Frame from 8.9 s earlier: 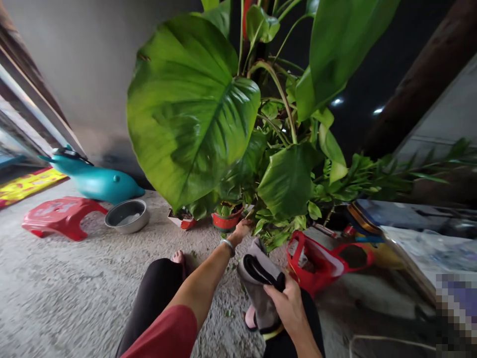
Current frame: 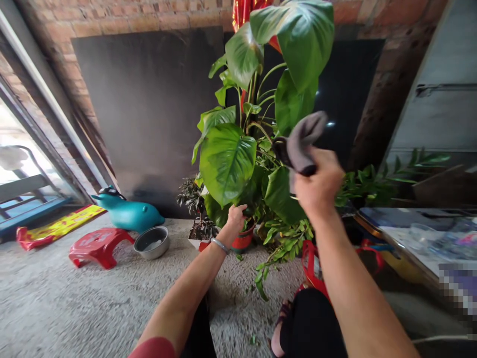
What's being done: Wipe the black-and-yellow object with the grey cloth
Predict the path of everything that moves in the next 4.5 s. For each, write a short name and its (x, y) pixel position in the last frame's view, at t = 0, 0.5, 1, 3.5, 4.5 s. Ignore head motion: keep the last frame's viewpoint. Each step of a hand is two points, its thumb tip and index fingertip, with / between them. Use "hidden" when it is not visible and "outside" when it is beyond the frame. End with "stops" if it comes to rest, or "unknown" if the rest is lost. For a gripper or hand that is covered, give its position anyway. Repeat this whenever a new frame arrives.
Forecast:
grey cloth with black trim and yellow underside: (300, 147) (302, 228) (301, 262) (276, 255) (222, 242)
left hand: (248, 203)/(241, 201) (262, 223)/(258, 217) (274, 212)/(273, 210) unknown
right hand: (299, 174)/(292, 159) (318, 230)/(305, 215) (321, 251)/(299, 238) (289, 256)/(273, 240) (238, 244)/(220, 233)

